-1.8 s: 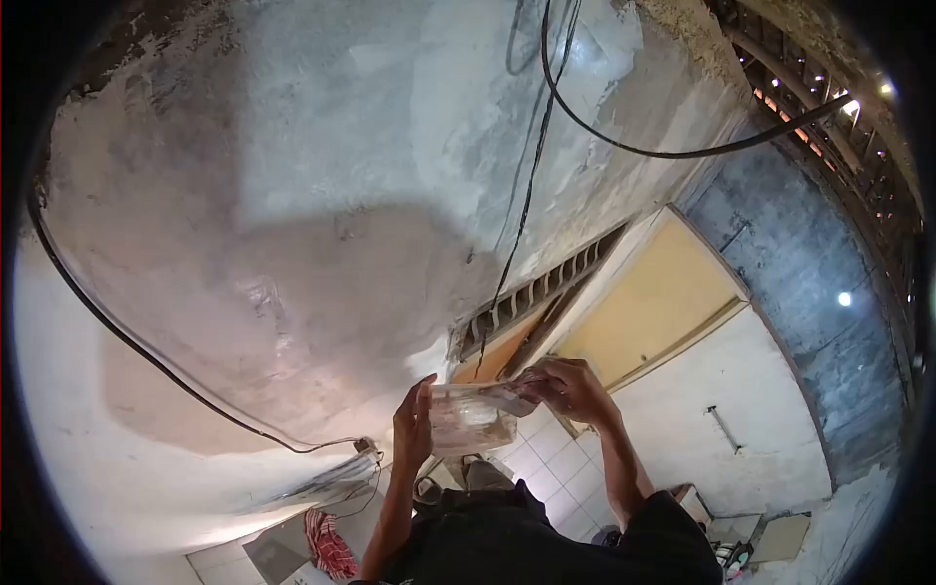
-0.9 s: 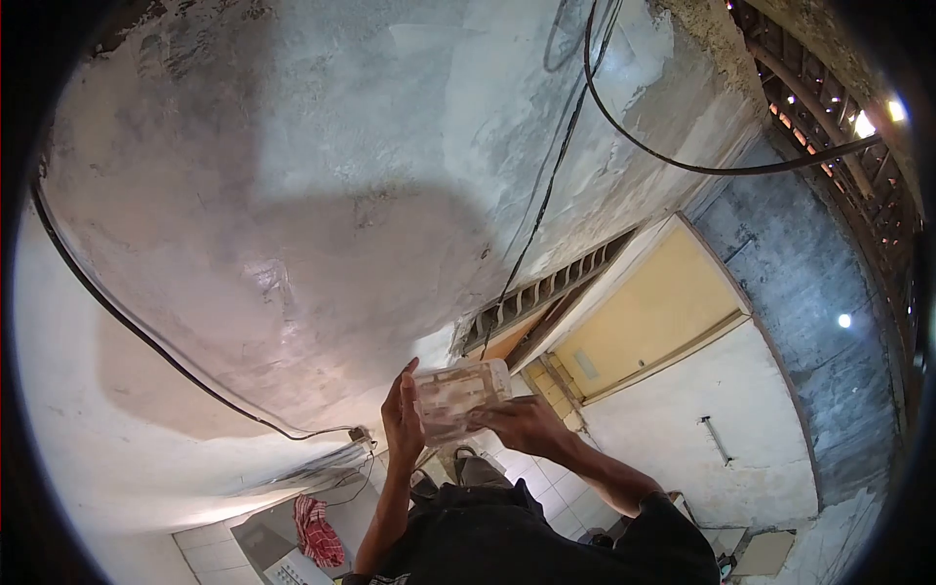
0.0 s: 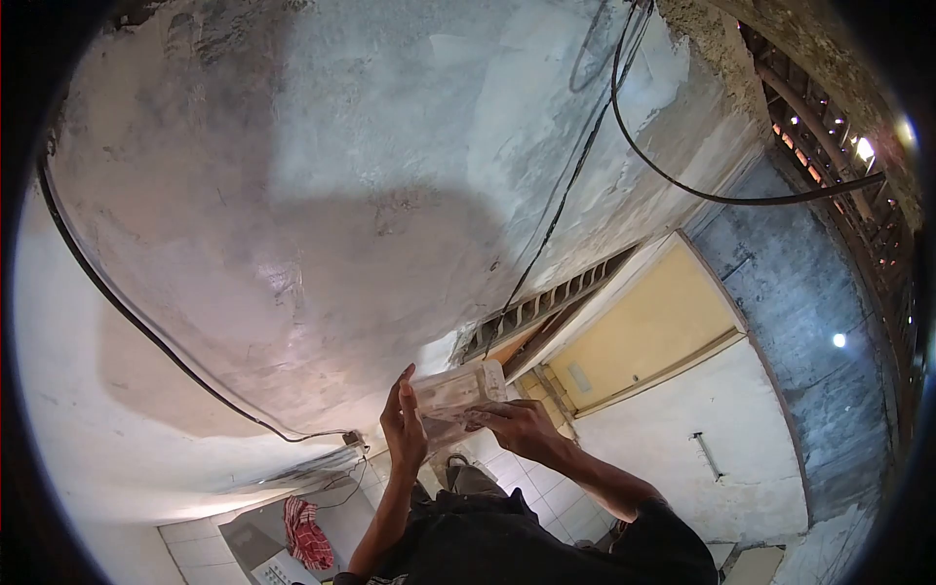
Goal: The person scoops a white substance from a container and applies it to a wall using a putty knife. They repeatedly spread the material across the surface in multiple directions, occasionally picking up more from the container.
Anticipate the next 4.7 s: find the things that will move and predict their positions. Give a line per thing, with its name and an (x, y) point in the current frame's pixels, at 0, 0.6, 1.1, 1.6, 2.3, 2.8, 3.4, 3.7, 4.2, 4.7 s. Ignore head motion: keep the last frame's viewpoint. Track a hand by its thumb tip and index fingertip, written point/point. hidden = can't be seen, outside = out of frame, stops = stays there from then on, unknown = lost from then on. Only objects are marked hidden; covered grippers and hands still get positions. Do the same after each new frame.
clear plastic putty container: (459, 401) (472, 399) (499, 384) (520, 386) (529, 381) (532, 382) (525, 388) (526, 389) (519, 391) (532, 398)
red-handled putty knife: (452, 421) (473, 422) (518, 388) (699, 198) (683, 162) (686, 151) (671, 174) (634, 184) (667, 134) (688, 90)
left hand: (405, 385)/(410, 368) (419, 374)/(424, 358) (446, 355)/(460, 349) (466, 347)/(481, 345) (485, 341)/(494, 340) (489, 342)/(500, 341) (476, 347)/(490, 349) (481, 349)/(493, 353) (471, 353)/(484, 354) (489, 357)/(499, 356)
right hand: (491, 427)/(471, 417) (501, 427)/(482, 423) (540, 392)/(533, 381) (707, 206)/(704, 198) (695, 175)/(695, 173) (690, 164)/(689, 154) (679, 185)/(673, 183) (642, 199)/(634, 190) (666, 145)/(667, 133) (706, 122)/(700, 111)

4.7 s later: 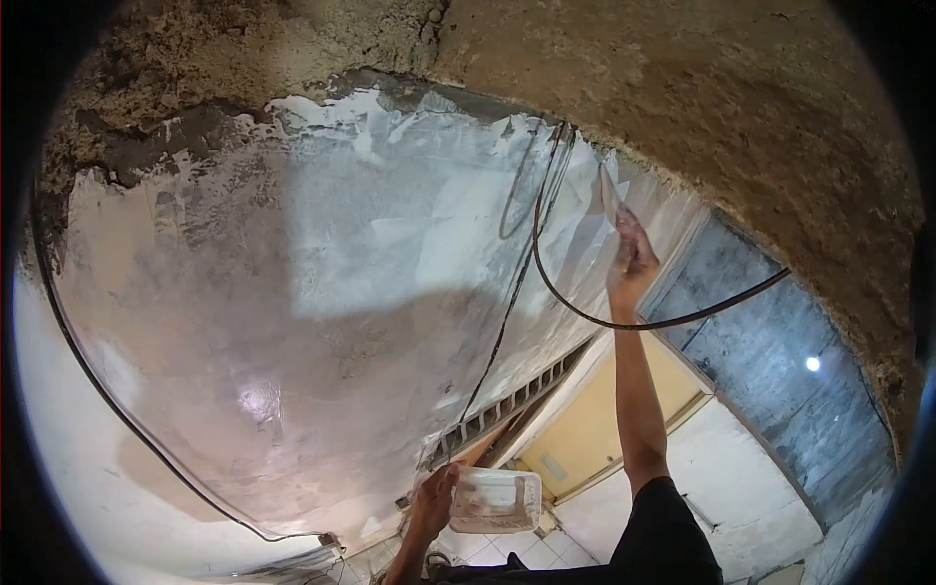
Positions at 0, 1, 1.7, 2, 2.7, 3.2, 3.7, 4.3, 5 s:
clear plastic putty container: (494, 500) (487, 506) (492, 499) (484, 506) (488, 509) (487, 506) (484, 508) (478, 512) (471, 514)
red-handled putty knife: (614, 205) (564, 256) (556, 304) (555, 366) (587, 311) (587, 324) (581, 332) (589, 325) (530, 349)
left hand: (450, 468)/(460, 466) (447, 474)/(455, 475) (457, 462)/(462, 455) (446, 470)/(453, 467) (452, 473)/(460, 471) (450, 471)/(459, 470) (449, 473)/(456, 471) (440, 477)/(450, 474) (428, 482)/(439, 480)
right hand: (632, 233)/(626, 222) (567, 275)/(561, 253) (554, 317)/(552, 286) (553, 373)/(550, 356) (584, 329)/(584, 314) (589, 336)/(585, 325) (583, 339)/(577, 332) (592, 338)/(587, 333) (528, 358)/(531, 340)

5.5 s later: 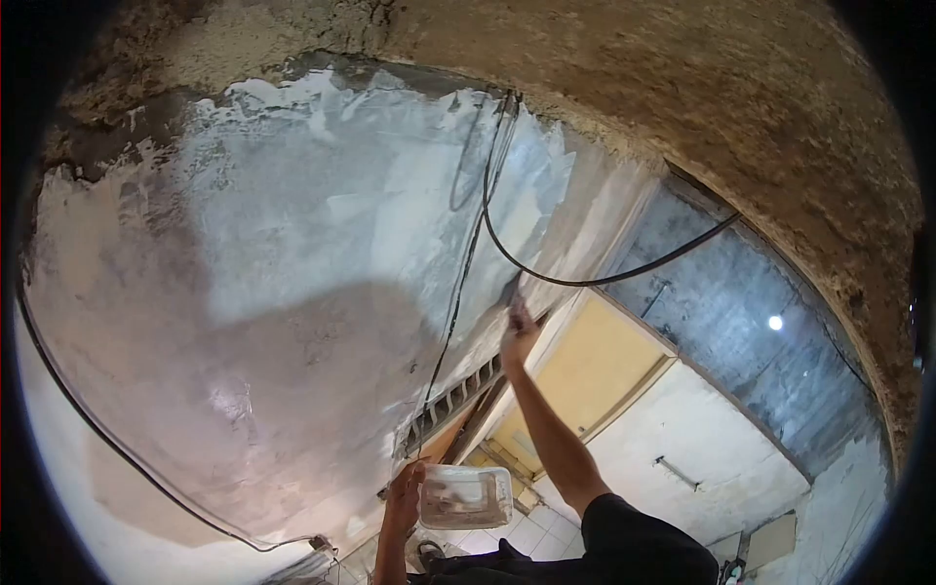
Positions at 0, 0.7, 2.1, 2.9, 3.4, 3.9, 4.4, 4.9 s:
clear plastic putty container: (464, 496) (458, 503) (420, 496) (418, 495) (420, 504) (430, 514) stops
red-handled putty knife: (515, 298) (471, 382) (435, 507) (458, 373) (501, 342) (494, 361) (496, 373) (464, 391)
left hand: (418, 468)/(425, 463) (412, 472)/(423, 469) (371, 481)/(382, 481) (361, 481)/(377, 488) (368, 490)/(382, 493) (384, 500)/(397, 503) (393, 493)/(403, 497) (391, 483)/(401, 486)
right hand: (513, 313)/(515, 298) (478, 396)/(477, 382) (448, 503)/(437, 496) (456, 380)/(452, 372) (502, 351)/(503, 345) (496, 369)/(495, 361) (496, 384)/(495, 377) (466, 407)/(471, 393)

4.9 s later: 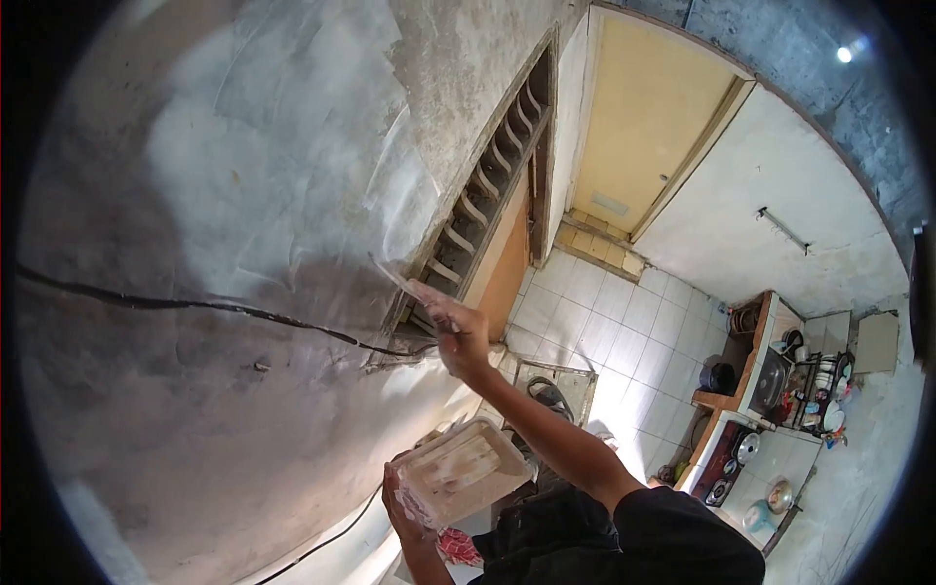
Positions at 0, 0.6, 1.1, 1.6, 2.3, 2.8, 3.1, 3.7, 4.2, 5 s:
red-handled putty knife: (412, 288) (434, 282) (426, 239) (389, 320) (370, 278) (445, 163) (392, 316) (412, 297) (446, 197) (420, 26)
left hand: (383, 470)/(405, 457) (376, 470)/(402, 455) (365, 465)/(389, 451) (362, 460)/(385, 445) (351, 475)/(378, 455) (356, 479)/(383, 457) (358, 472)/(382, 453) (364, 459)/(396, 439) (367, 453)/(400, 432) (363, 453)/(396, 429)
right hand: (432, 311)/(425, 287) (458, 309)/(449, 305) (444, 271)/(437, 247) (415, 359)/(395, 318) (381, 331)/(363, 283) (453, 205)/(447, 175) (435, 348)/(404, 310) (444, 325)/(425, 289) (452, 235)/(456, 198) (412, 62)/(416, 21)

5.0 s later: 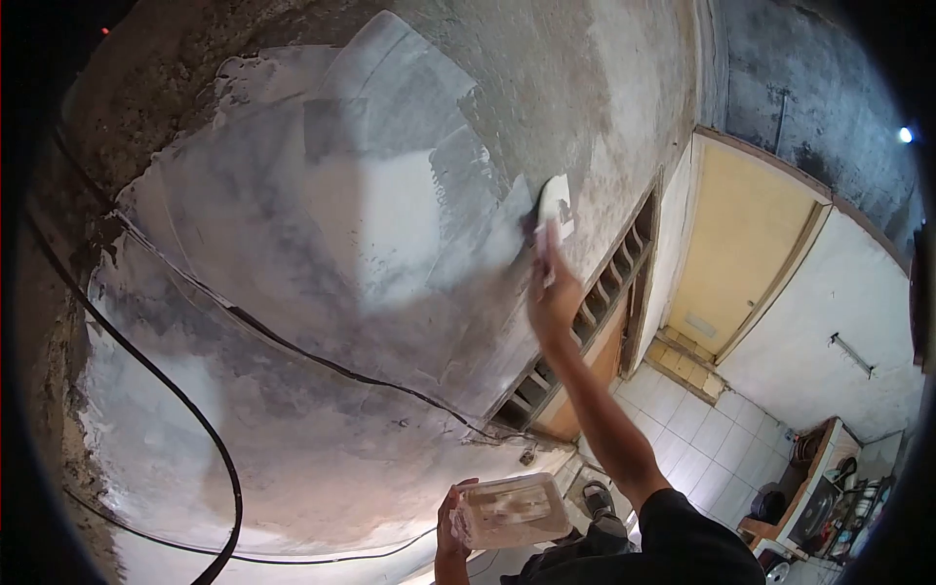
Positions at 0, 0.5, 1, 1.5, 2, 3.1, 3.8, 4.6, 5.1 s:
red-handled putty knife: (550, 234) (427, 121) (454, 331) (522, 192) (595, 150) (545, 154) (391, 314) (492, 141) (463, 132)
left hand: (447, 491)/(474, 483) (452, 486)/(479, 480) (454, 487)/(480, 480) (448, 493)/(473, 486) (459, 487)/(484, 481) (464, 480)/(488, 475) (467, 482)/(487, 475) (461, 489)/(484, 482) (450, 480)/(478, 473)
right hand: (542, 263)/(547, 228) (480, 180)/(453, 131) (486, 350)/(460, 335) (519, 238)/(519, 183) (611, 175)/(603, 153) (559, 188)/(549, 169) (428, 357)/(403, 321) (545, 174)/(531, 133) (523, 176)/(482, 117)

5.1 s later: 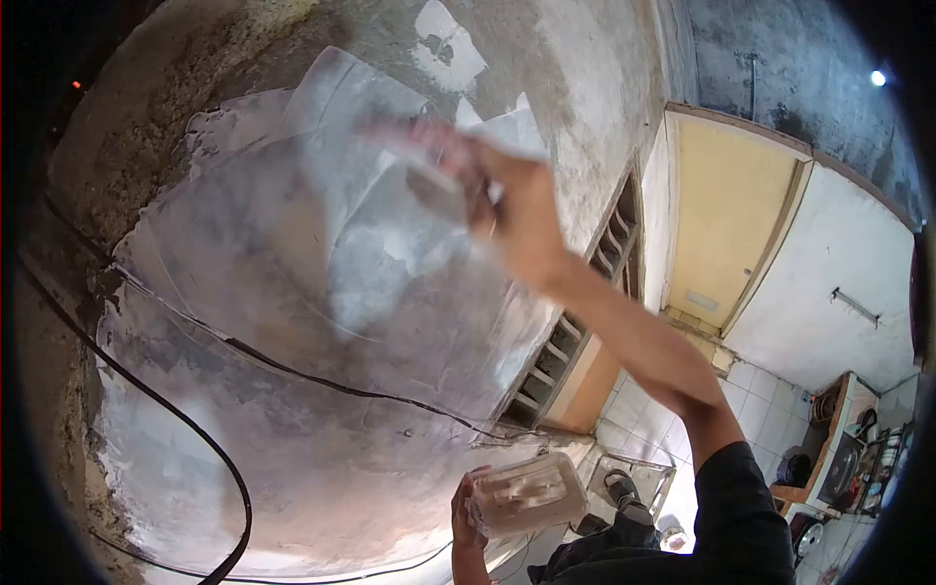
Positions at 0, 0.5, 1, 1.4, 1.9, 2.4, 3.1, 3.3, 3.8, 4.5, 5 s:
clear plastic putty container: (526, 496) (509, 451) (483, 368) (483, 368) (470, 375) (453, 420) (434, 437) (437, 441) (444, 446) (459, 480) (465, 485)
red-handled putty knife: (415, 149) (433, 89) (435, 128) (441, 42) (381, 107) (416, 35) (229, 190) (301, 65) (383, 63) (289, 176) (488, 369)
left hand: (462, 480)/(489, 471) (430, 443)/(460, 432) (388, 397)/(406, 355) (386, 401)/(388, 345) (364, 413)/(361, 362) (353, 453)/(351, 405) (340, 444)/(369, 421) (344, 448)/(375, 426) (352, 449)/(387, 428) (375, 483)/(380, 456) (385, 500)/(389, 469)
right hand: (478, 180)/(430, 133) (471, 100)/(463, 93) (485, 140)/(455, 115) (463, 54)/(454, 48) (419, 157)/(370, 125) (412, 22)/(419, 39) (309, 239)/(257, 199) (339, 134)/(317, 95) (428, 103)/(388, 65) (322, 210)/(293, 189) (517, 388)/(497, 386)

